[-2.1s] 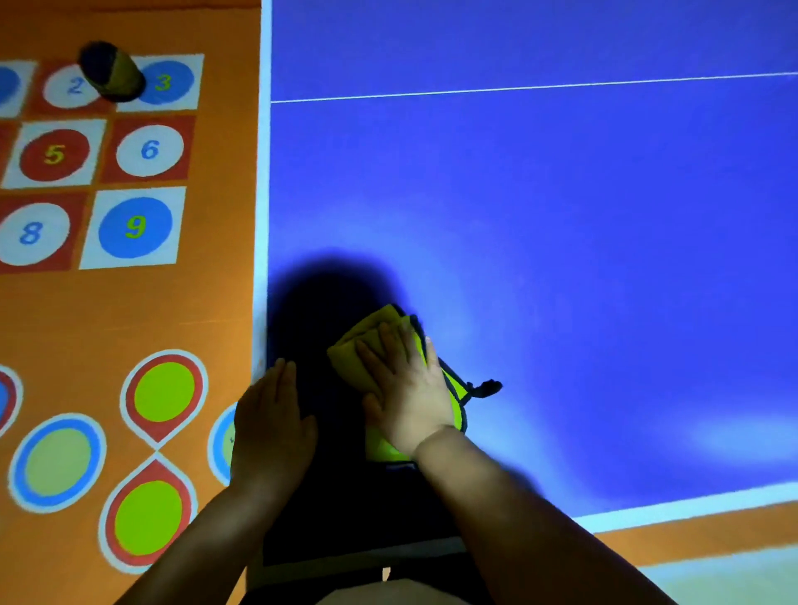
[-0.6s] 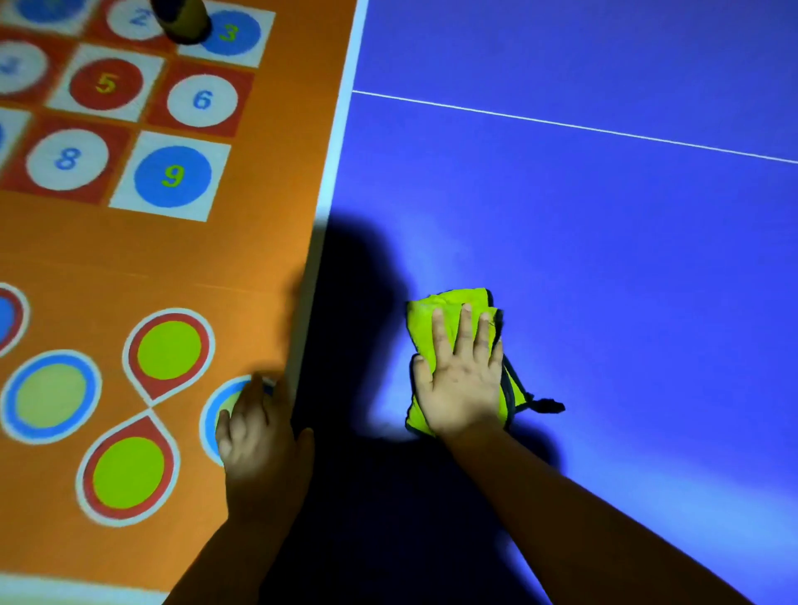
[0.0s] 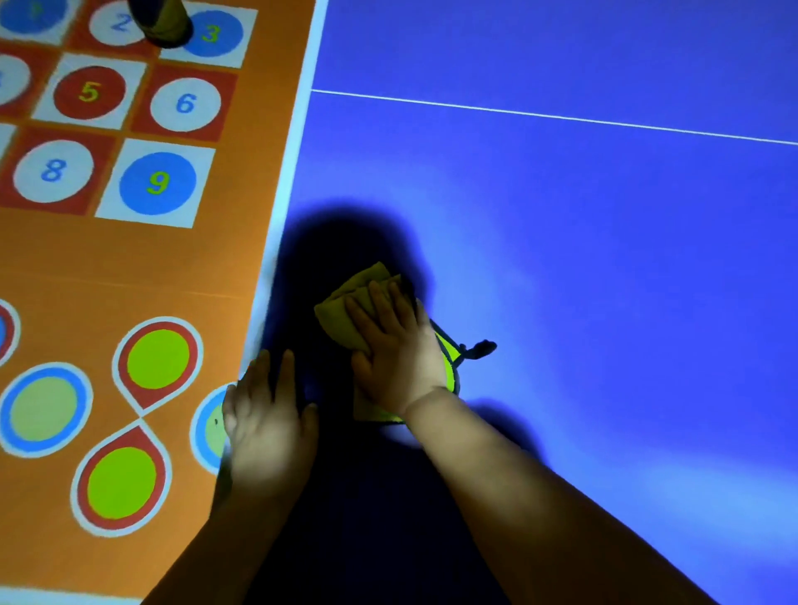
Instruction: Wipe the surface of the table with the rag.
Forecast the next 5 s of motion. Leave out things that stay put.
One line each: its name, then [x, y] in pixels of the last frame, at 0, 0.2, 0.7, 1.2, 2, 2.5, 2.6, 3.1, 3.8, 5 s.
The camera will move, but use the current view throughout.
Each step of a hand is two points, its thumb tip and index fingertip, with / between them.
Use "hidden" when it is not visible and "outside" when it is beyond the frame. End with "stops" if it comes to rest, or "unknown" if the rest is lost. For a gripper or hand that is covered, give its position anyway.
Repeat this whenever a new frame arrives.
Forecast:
yellow-green rag with dark trim: [387, 343] [513, 321] [728, 309] [503, 275] [423, 243] [658, 245] [699, 250] [569, 233] [351, 196] [337, 138]
left hand: [310, 407]/[284, 364] [418, 379]/[389, 338] [539, 346]/[515, 300] [355, 339]/[325, 306] [353, 320]/[320, 291] [556, 287]/[536, 245] [569, 285]/[547, 245] [400, 275]/[377, 227] [313, 261]/[280, 216] [298, 188]/[273, 149]
right hand: [362, 357]/[358, 311] [487, 324]/[489, 276] [702, 290]/[729, 264] [474, 262]/[490, 224] [398, 242]/[397, 204] [646, 233]/[661, 199] [678, 235]/[698, 203] [537, 218]/[563, 183] [324, 196]/[321, 163] [303, 142]/[307, 101]

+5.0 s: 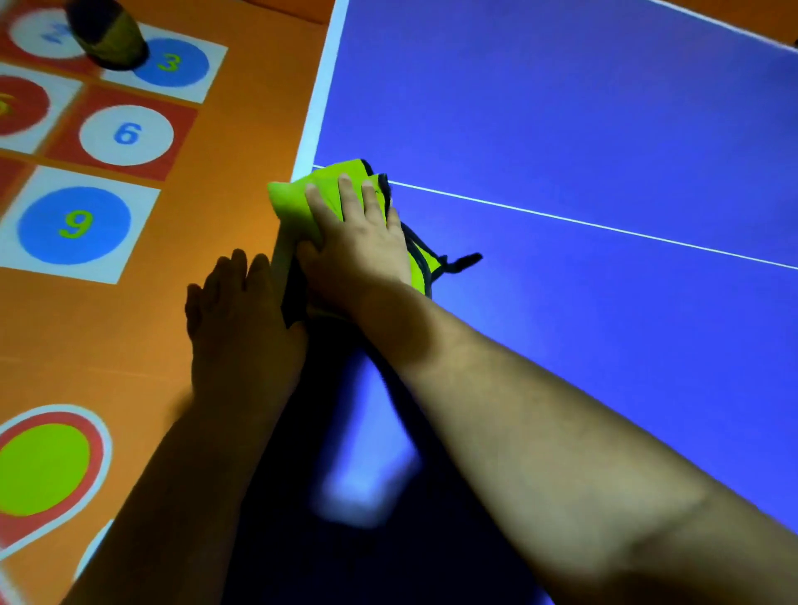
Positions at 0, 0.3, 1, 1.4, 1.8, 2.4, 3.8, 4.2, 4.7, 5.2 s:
yellow-green rag with dark trim: [349, 238] [349, 217] [729, 293] [780, 352] [778, 472] outside [368, 238] [491, 257] [519, 594] outside
left hand: [291, 315]/[255, 254] [306, 299]/[280, 248] [669, 343]/[652, 292] [705, 405]/[684, 348] [656, 551]/[644, 462] outside [410, 440]/[358, 390] [474, 481]/[423, 422] outside outside
right hand: [300, 243]/[310, 185] [317, 218]/[328, 162] [715, 277]/[728, 244] [757, 340]/[768, 297] [754, 468]/[740, 398] outside [341, 251]/[313, 197] [466, 266]/[449, 216] outside/[434, 589] outside

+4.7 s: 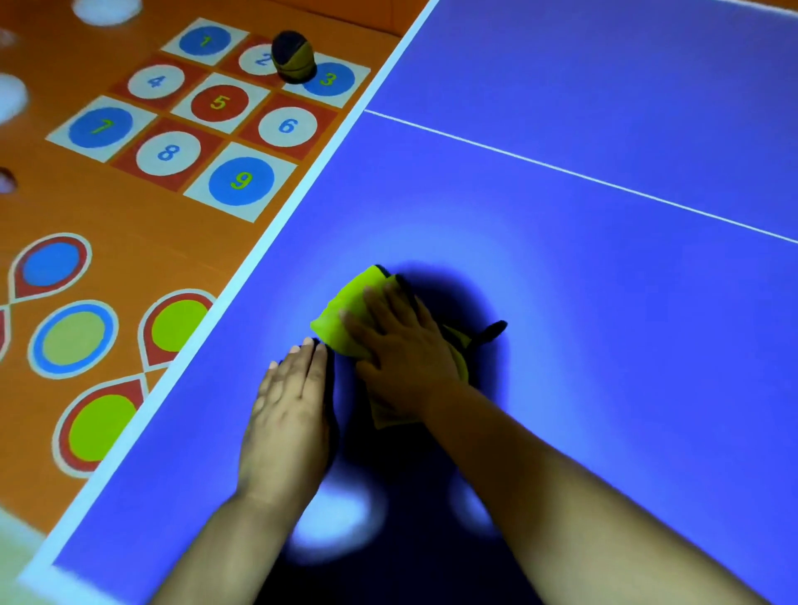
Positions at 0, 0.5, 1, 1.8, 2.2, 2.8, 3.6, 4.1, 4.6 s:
yellow-green rag with dark trim: [390, 344] outside [484, 542] [710, 247] [757, 297] [719, 596] outside outside outside
left hand: [308, 417]/[309, 359] outside outside/[407, 547] [680, 254]/[685, 228] [704, 302]/[715, 281] outside/[662, 570] outside outside outside
right hand: [355, 368]/[342, 326] outside [467, 570]/[429, 495] [685, 256]/[679, 212] [724, 305]/[711, 265] outside/[634, 536] outside outside outside

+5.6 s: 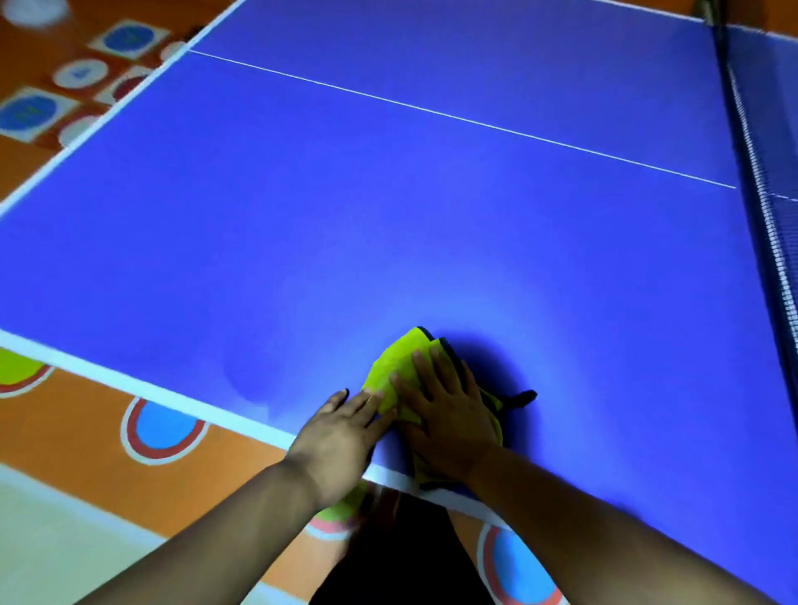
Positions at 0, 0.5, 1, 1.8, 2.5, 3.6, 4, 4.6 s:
yellow-green rag with dark trim: [430, 405] [485, 438] [590, 279] [697, 220] [649, 423] [709, 245] [717, 201] [775, 351]
left hand: [357, 452]/[376, 443] [409, 501]/[431, 472] [554, 301]/[569, 275] [651, 226]/[670, 212] [604, 441]/[614, 409] [669, 349]/[659, 315] [712, 295]/[694, 279] [731, 387]/[726, 368]
right hand: [404, 426]/[397, 385] [461, 466]/[442, 408] [580, 290]/[564, 252] [678, 230]/[668, 203] [613, 443]/[603, 389] [694, 241]/[690, 215] [703, 193]/[720, 172] [757, 357]/[772, 325]

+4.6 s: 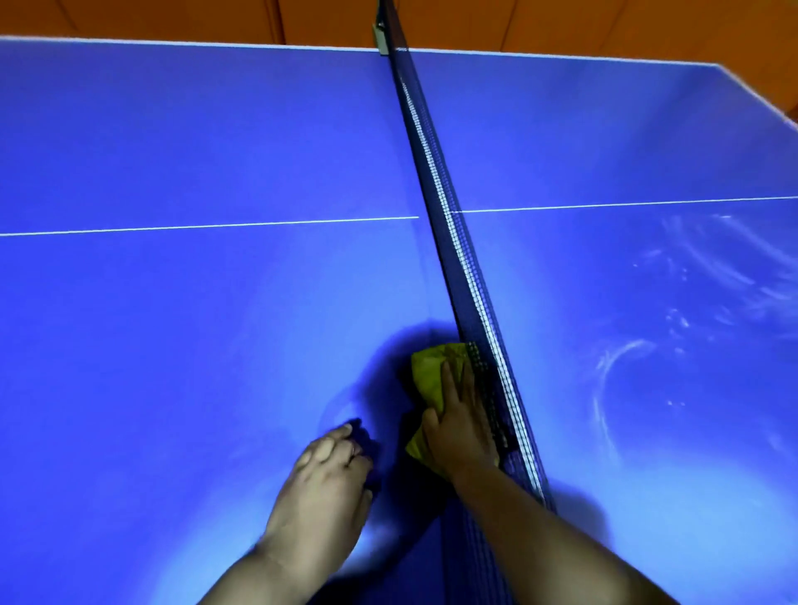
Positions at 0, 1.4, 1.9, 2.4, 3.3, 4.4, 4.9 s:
yellow-green rag with dark trim: [451, 407] outside outside outside outside outside [734, 585]
right hand: [431, 426]/[450, 372] outside outside outside outside outside/[775, 550] outside/[687, 596]

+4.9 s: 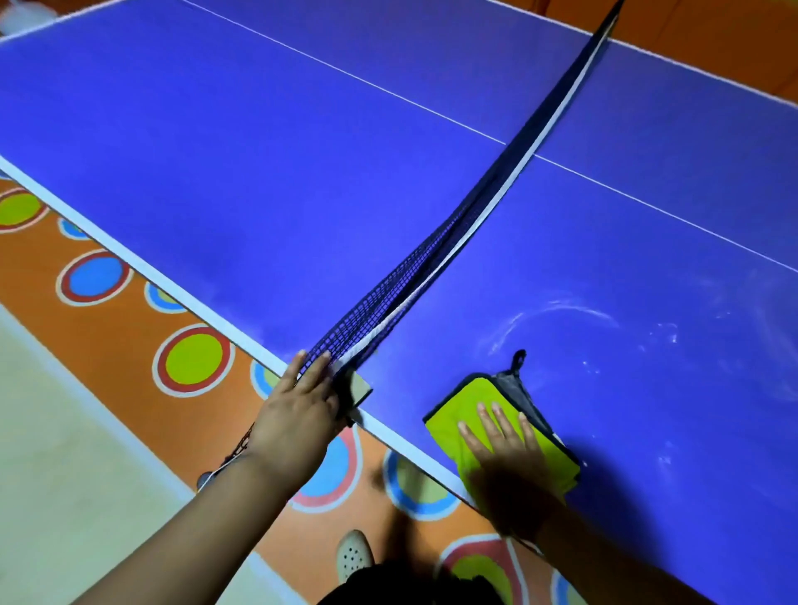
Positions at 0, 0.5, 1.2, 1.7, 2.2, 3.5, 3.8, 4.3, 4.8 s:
yellow-green rag with dark trim: [499, 449] [439, 409] [484, 257] [536, 182] [552, 183] [518, 489] [529, 432] [589, 274] [637, 208]
left hand: [340, 421]/[321, 408] [319, 409]/[307, 392] [427, 266]/[424, 257] [451, 281]/[453, 240] [444, 295]/[443, 251] [418, 430]/[417, 417] [462, 413]/[449, 396] [553, 334]/[545, 277] [552, 323]/[548, 271]
right hand: [468, 476]/[461, 432] [406, 427]/[393, 390] [457, 262]/[445, 242] [508, 178]/[508, 158] [528, 181]/[537, 163] [501, 515]/[486, 465] [495, 441]/[498, 395] [565, 268]/[570, 239] [611, 206]/[615, 186]

